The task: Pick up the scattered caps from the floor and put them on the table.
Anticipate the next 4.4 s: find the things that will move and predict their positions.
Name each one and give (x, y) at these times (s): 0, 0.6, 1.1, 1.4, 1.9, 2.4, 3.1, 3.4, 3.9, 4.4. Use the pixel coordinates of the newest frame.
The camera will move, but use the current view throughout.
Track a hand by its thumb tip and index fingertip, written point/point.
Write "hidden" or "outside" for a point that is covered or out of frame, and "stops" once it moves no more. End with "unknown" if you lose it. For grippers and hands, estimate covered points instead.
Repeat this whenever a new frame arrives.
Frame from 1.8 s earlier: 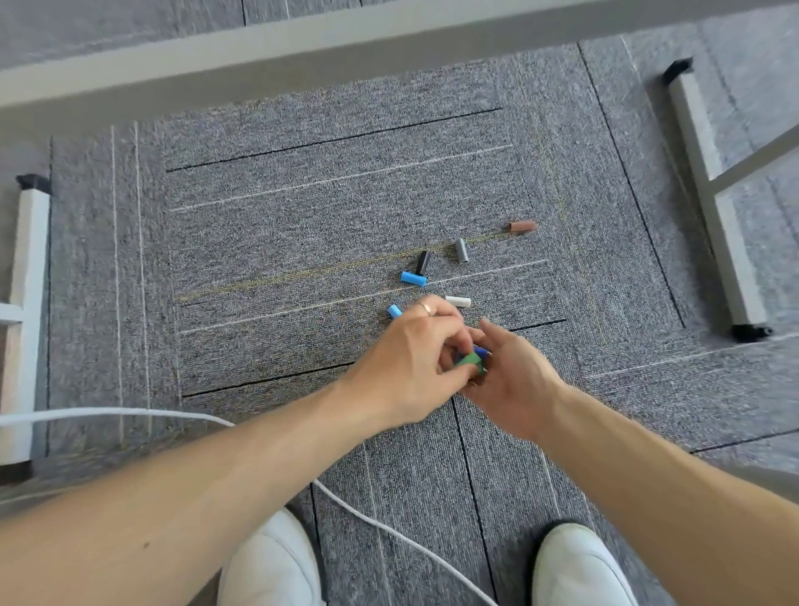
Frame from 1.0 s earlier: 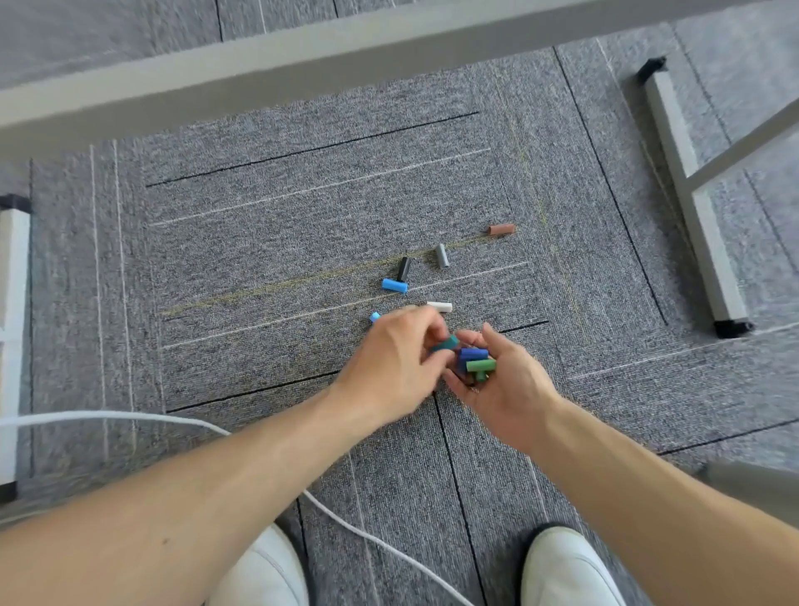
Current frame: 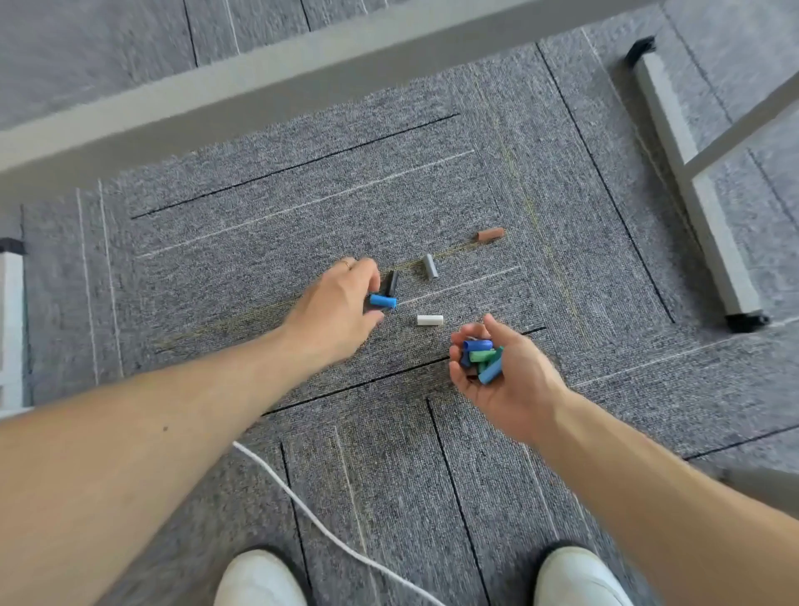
bunch of blue and green marker caps: (481, 357) (493, 349) (497, 338) (504, 338) (523, 325) (531, 294) (543, 303) (543, 305) (559, 294) hidden
light blue marker cap: (491, 371) (498, 368) (498, 359) (509, 358) (527, 341) (531, 309) (537, 319) (533, 318) (553, 311) hidden
bright blue marker cap: (382, 301) (503, 342) (509, 335) (518, 338) (538, 321) (547, 289) (557, 300) (557, 300) (575, 291) hidden
black marker cap: (391, 284) (388, 276) (501, 351) (499, 349) (519, 333) (526, 299) (534, 310) (531, 309) hidden hidden
white marker cap: (429, 320) (429, 320) (438, 321) (442, 321) (526, 313) (535, 279) (548, 288) (548, 289) hidden hidden
gray marker cap: (431, 265) (431, 265) (431, 265) (431, 265) (429, 259) (547, 310) (556, 316) (554, 316) hidden hidden
brown marker cap: (491, 234) (491, 234) (491, 234) (491, 234) (491, 234) (491, 234) (498, 232) (539, 243) (579, 268) hidden
left hand: (381, 314)/(373, 293) (403, 276)/(388, 268) (466, 297)/(456, 289) (442, 322)/(435, 315) (445, 264)/(428, 250) (498, 224)/(493, 221) (497, 236)/(490, 209) (538, 245)/(534, 236) (464, 225)/(452, 243) unknown
right hand: (484, 321)/(466, 337) (497, 312)/(487, 328) (501, 300)/(484, 311) (507, 299)/(488, 310) (525, 282)/(516, 301) (538, 254)/(526, 265) (556, 265)/(533, 268) (559, 266)/(530, 269) (570, 226)/(575, 257) unknown

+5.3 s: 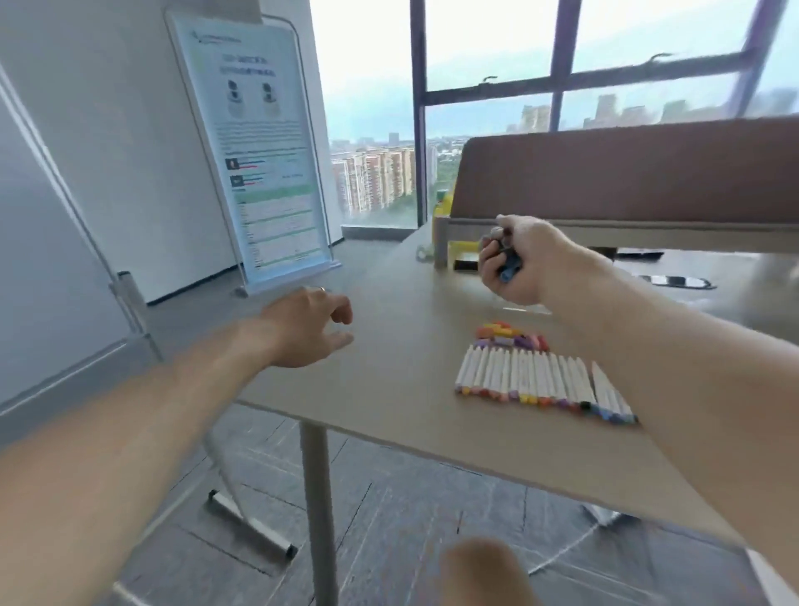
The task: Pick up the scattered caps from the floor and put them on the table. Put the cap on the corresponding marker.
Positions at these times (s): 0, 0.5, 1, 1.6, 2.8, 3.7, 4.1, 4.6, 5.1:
bunch of blue and green marker caps: (506, 259) (680, 302) (639, 313) (598, 324) (605, 338) stops
left hand: (355, 331)/(351, 320) (516, 309)/(509, 301) (510, 300)/(515, 300) (507, 298)/(512, 305) (594, 309)/(600, 302) (502, 321)/(482, 334) (477, 343)/(458, 352) (466, 357)/(451, 365) (464, 350)/(450, 360)
right hand: (493, 223)/(504, 233) (649, 269)/(659, 285) (561, 316)/(592, 330) (577, 336)/(586, 335) (629, 335)/(622, 331) (530, 321)/(529, 333) (504, 335)/(506, 344) (518, 324)/(517, 338) (525, 318)/(517, 338)

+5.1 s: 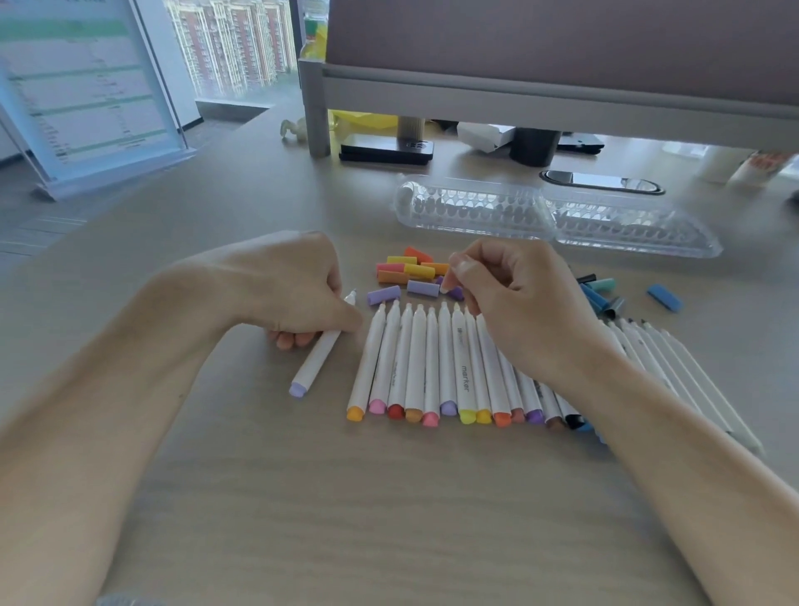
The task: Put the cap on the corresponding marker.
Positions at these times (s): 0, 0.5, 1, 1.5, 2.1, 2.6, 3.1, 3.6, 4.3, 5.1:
white marker with lavender end: (322, 346) (423, 265) (494, 233) (483, 242) (475, 235) (459, 249) (458, 247) (443, 240) (342, 357) (333, 358)
lavender marker cap: (423, 289) (423, 289) (423, 289) (428, 289) (401, 217) (407, 205) (411, 213) (396, 204) (357, 305) (353, 305)
left hand: (349, 315)/(323, 338) (406, 235)/(413, 272) (425, 272)/(431, 273) (431, 283)/(423, 283) (399, 213)/(395, 223) (384, 205)/(403, 204) (391, 194)/(422, 208) (381, 178)/(406, 212) (388, 272)/(371, 278) (389, 316)/(352, 335)
right hand: (460, 253)/(446, 292) (422, 270)/(419, 286) (482, 232)/(464, 258) (474, 241)/(457, 258) (474, 245)/(459, 266) (462, 256)/(449, 278) (465, 251)/(452, 286) (461, 236)/(445, 284) (507, 206)/(461, 273) (518, 201)/(454, 261)

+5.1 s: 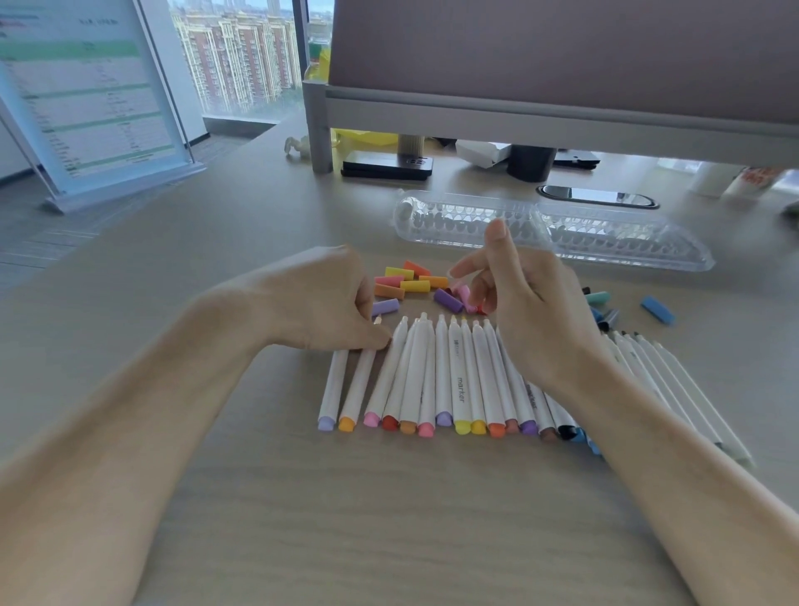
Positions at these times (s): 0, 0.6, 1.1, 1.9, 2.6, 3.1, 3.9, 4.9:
white marker with orange end: (362, 374) (379, 317) (424, 282) (492, 252) (465, 260) (437, 281) (431, 285) (430, 296)
orange marker cap: (434, 282) hidden hidden hidden (410, 282) (380, 224) (381, 226) (393, 234)
left hand: (387, 329)/(351, 347) (393, 265)/(374, 303) (419, 235)/(413, 278) (448, 275)/(443, 281) (416, 278)/(422, 283) (373, 212)/(381, 202) (371, 234)/(388, 217) (391, 234)/(411, 213)
right hand: (509, 219)/(450, 275) (455, 252)/(428, 308) (439, 264)/(421, 294) (491, 242)/(474, 267) (468, 258)/(456, 272) (441, 278)/(431, 292) (435, 282)/(426, 299) (421, 288)/(413, 304)

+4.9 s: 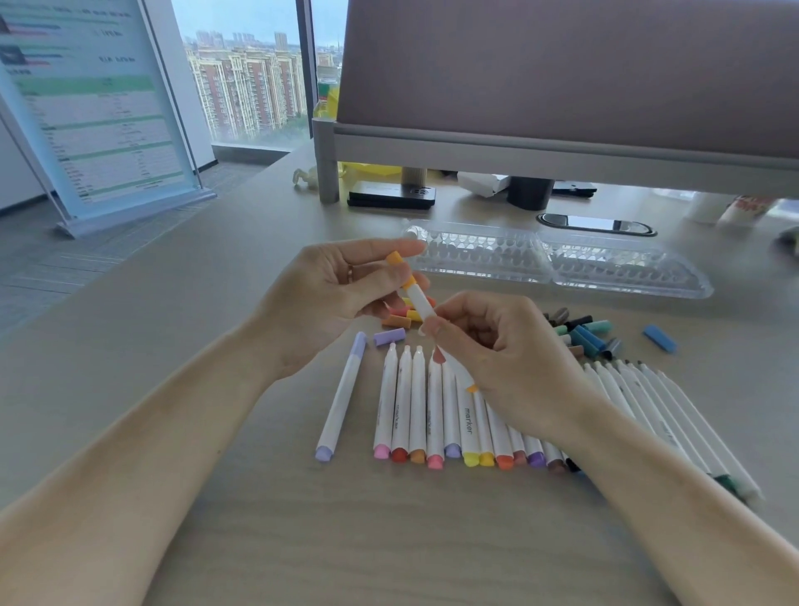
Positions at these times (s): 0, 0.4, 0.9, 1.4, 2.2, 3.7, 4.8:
white marker with orange end: (439, 332) (439, 320) (358, 370) (361, 407) (354, 404) stops
orange marker cap: (401, 269) (407, 256) (385, 307) hidden hidden (363, 347) (363, 347)
white marker with pink end: (386, 401) (386, 401) (386, 401) (386, 401) (381, 405) (462, 305) (505, 280)
left hand: (400, 270)/(418, 248) (413, 273)/(425, 225) (395, 314)/(389, 309) (407, 335)/(393, 327) (410, 359)/(385, 360) (369, 276)/(376, 282) (392, 284)/(401, 285)
right hand: (429, 321)/(421, 336) (432, 311)/(421, 327) (460, 282)/(435, 317) (453, 285)/(434, 319) (488, 263)/(453, 311) (460, 299)/(455, 303) (505, 267)/(494, 274)

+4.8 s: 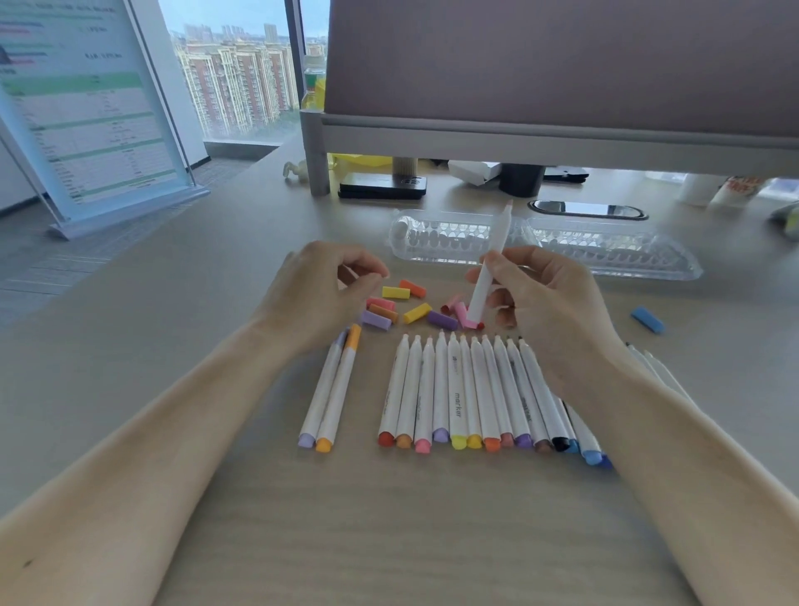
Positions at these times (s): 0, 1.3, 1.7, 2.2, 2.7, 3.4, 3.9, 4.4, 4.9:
white marker with pink end: (491, 265) (452, 303) (436, 315) (434, 315) (373, 346) (363, 392) stops
pink marker cap: (463, 315) (378, 249) (390, 259) (403, 259) (382, 277) hidden hidden (376, 338) (376, 338)
white marker with red end: (396, 390) (396, 390) (396, 390) (396, 390) (396, 390) (392, 390) (387, 370) (475, 281) (522, 266)
left hand: (381, 273)/(390, 274) (376, 259)/(382, 246) (376, 266)/(392, 252) (396, 257)/(401, 247) (395, 288)/(388, 282) (404, 348)/(385, 353) (417, 324)/(375, 343) (462, 231)/(454, 261) (481, 290)/(462, 290)
right hand: (491, 252)/(480, 260) (445, 286)/(431, 296) (427, 299)/(419, 310) (426, 295)/(413, 311) (454, 254)/(427, 290) (467, 246)/(435, 291) (472, 246)/(440, 294) (467, 268)/(454, 276) (525, 246)/(501, 257)

